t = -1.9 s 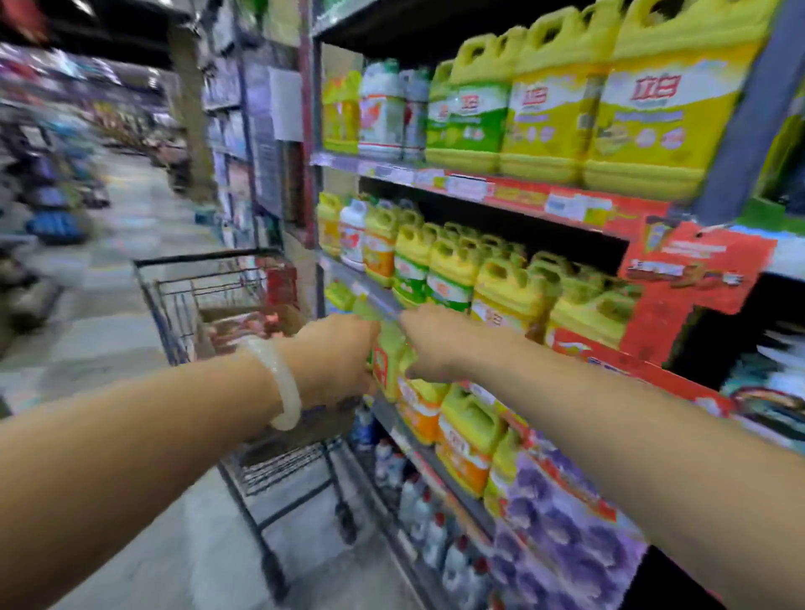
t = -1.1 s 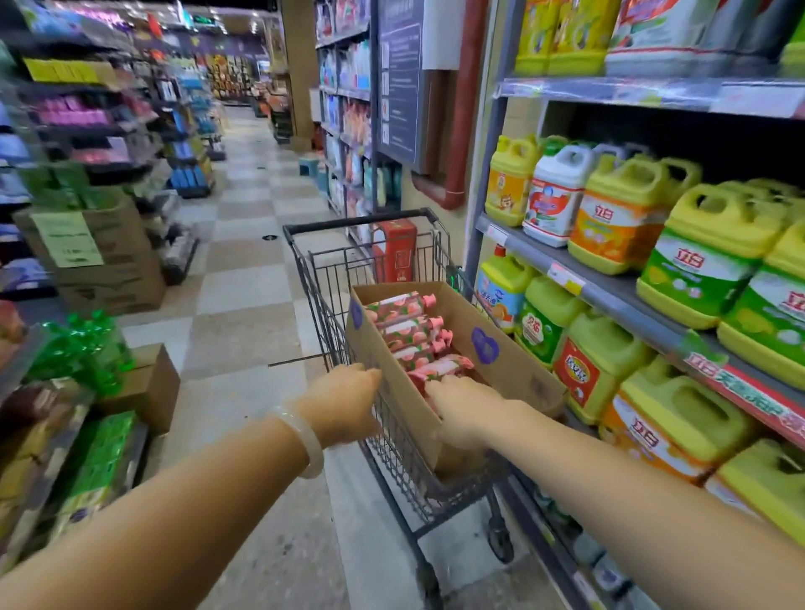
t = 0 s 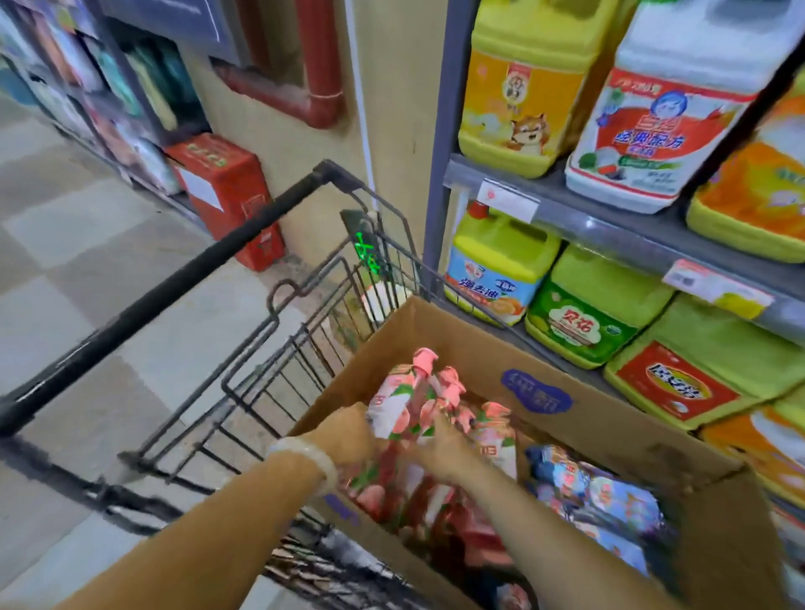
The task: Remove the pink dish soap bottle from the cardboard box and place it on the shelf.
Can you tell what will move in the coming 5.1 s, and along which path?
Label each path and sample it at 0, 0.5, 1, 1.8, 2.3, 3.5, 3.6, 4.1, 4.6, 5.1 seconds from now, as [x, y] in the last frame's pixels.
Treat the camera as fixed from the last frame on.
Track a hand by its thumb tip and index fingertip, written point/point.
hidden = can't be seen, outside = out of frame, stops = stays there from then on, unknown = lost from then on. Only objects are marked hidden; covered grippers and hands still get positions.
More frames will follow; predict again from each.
pink dish soap pump bottle: [395, 402] [393, 402] [534, 442] hidden hidden hidden hidden hidden hidden hidden
left hand: [386, 431]/[377, 412] [375, 462]/[378, 439] [512, 511]/[521, 458] unknown
right hand: [388, 443]/[412, 422] [370, 419]/[393, 423] [547, 464]/[553, 441] unknown

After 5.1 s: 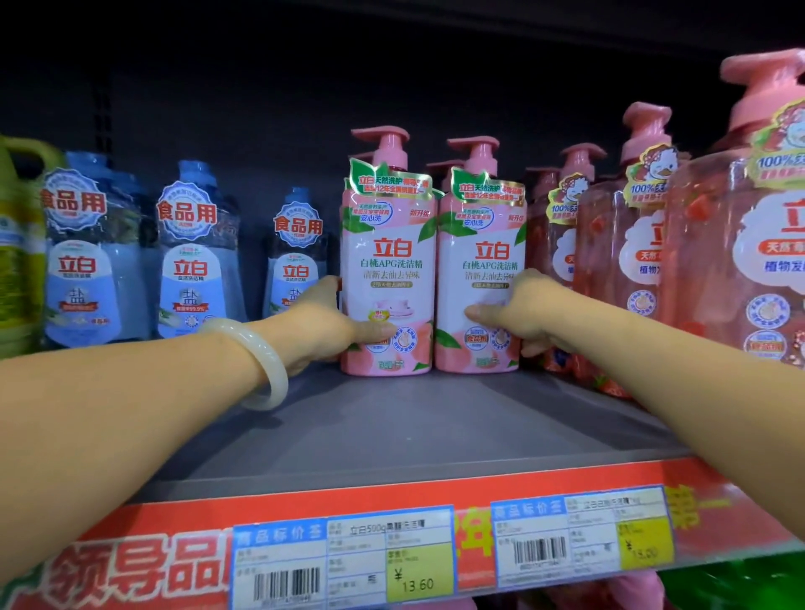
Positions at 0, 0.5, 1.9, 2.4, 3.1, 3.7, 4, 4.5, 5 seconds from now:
right hand: [460, 308]/[504, 299] [462, 330]/[506, 323] unknown

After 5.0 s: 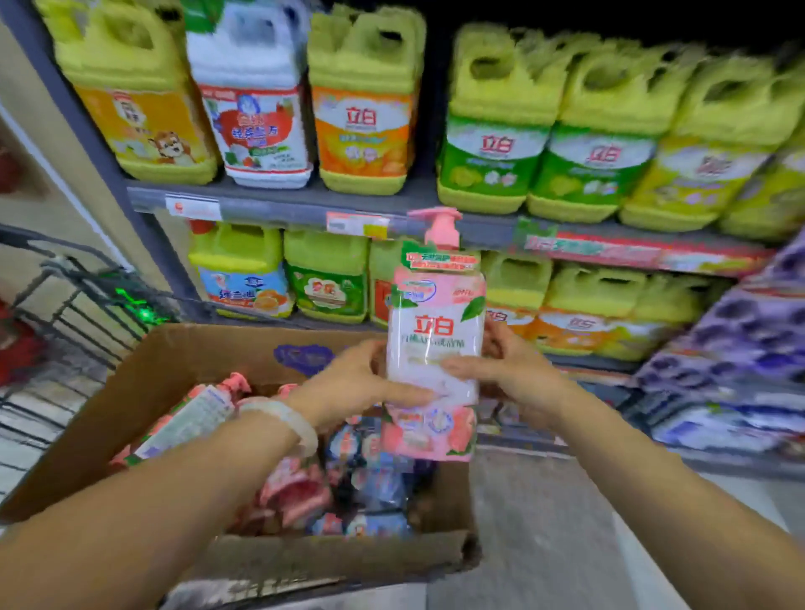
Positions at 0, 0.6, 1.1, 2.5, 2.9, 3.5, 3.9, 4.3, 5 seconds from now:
pink dish soap pump bottle: [434, 346] outside outside outside outside outside outside outside hidden
left hand: [421, 408]/[426, 367] outside outside outside outside outside outside outside outside
right hand: [444, 373]/[451, 332] outside outside outside outside outside outside outside outside

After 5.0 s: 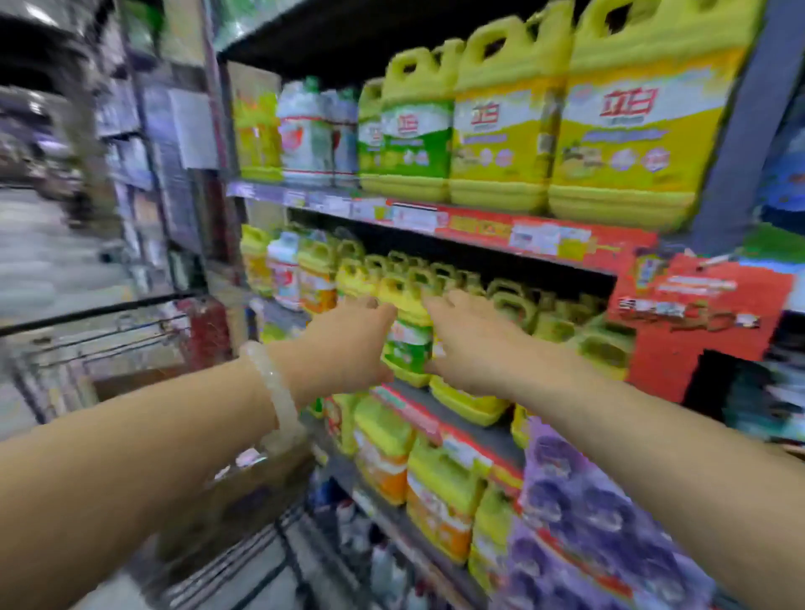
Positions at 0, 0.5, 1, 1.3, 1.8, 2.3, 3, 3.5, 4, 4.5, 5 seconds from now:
pink dish soap pump bottle: hidden hidden [169, 426] [169, 426] [158, 433] [157, 437] [154, 444] [177, 406] [228, 348] [291, 328] [456, 350]
left hand: [396, 377]/[389, 319] [150, 468]/[146, 430] [148, 417]/[149, 392] [157, 432]/[162, 415] [141, 446]/[140, 451] [137, 443]/[140, 456] [144, 453]/[156, 452] [178, 411]/[186, 409] [221, 359]/[241, 346] [278, 348]/[314, 313] [431, 382]/[487, 314]
right hand: [417, 361]/[425, 306] [199, 456]/[204, 421] [199, 403]/[206, 391] [203, 424]/[218, 416] [143, 444]/[157, 445] [147, 443]/[152, 459] [152, 445]/[163, 446] [186, 403]/[198, 408] [233, 355]/[255, 353] [302, 343]/[330, 329] [478, 369]/[506, 342]

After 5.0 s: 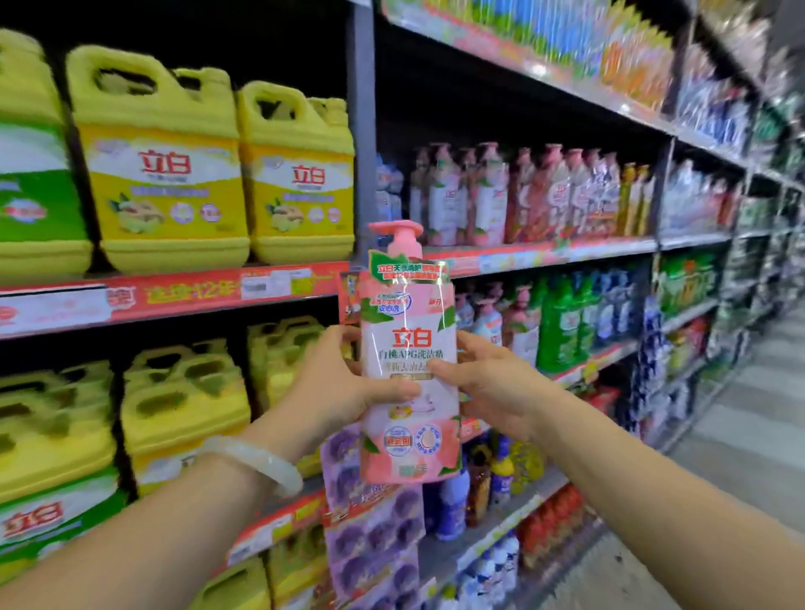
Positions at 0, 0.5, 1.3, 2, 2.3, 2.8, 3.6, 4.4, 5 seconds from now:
pink dish soap pump bottle: [409, 365] [478, 218] [462, 196] stops
left hand: [420, 393]/[376, 337] [486, 235]/[454, 208] [472, 209]/[449, 190] [473, 213]/[451, 197] [472, 229]/[448, 208] [470, 233]/[447, 212] [452, 236]/[432, 218] unknown
right hand: [425, 365]/[416, 343] [487, 222]/[483, 215] [473, 200]/[467, 194] [473, 203]/[484, 217] [484, 221]/[507, 218] [490, 224]/[507, 210] [445, 235]/[439, 211] unknown

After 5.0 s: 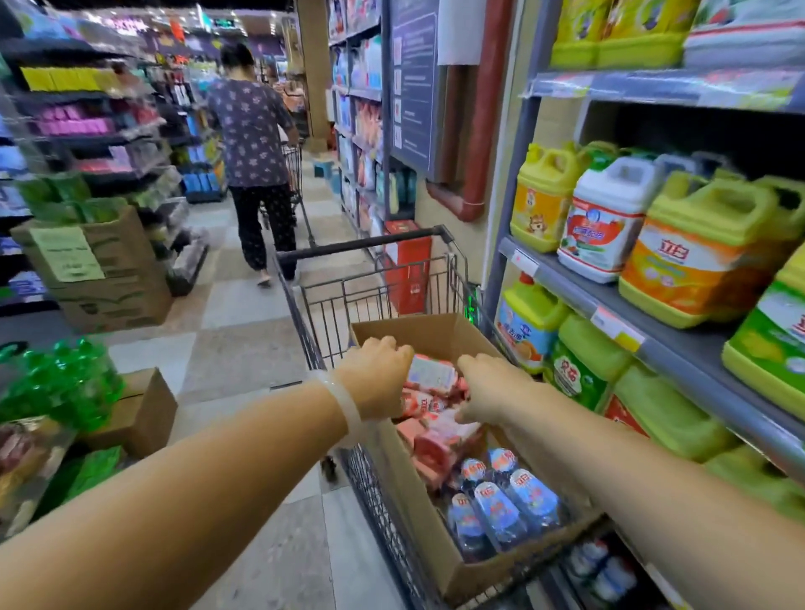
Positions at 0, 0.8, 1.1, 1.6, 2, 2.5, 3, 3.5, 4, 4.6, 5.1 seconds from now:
pink dish soap pump bottle: [447, 434] [450, 419] [454, 439] [440, 436] [461, 379] [579, 384] hidden hidden hidden hidden hidden
left hand: [407, 400]/[405, 361] [417, 386]/[423, 376] [447, 420]/[442, 417] [438, 423]/[437, 425] [439, 376]/[453, 373] [523, 393]/[561, 372] unknown
right hand: [449, 416]/[462, 372] [444, 403]/[475, 398] [451, 414]/[476, 444] [438, 415]/[451, 431] [453, 368]/[471, 371] [550, 382]/[606, 393] unknown

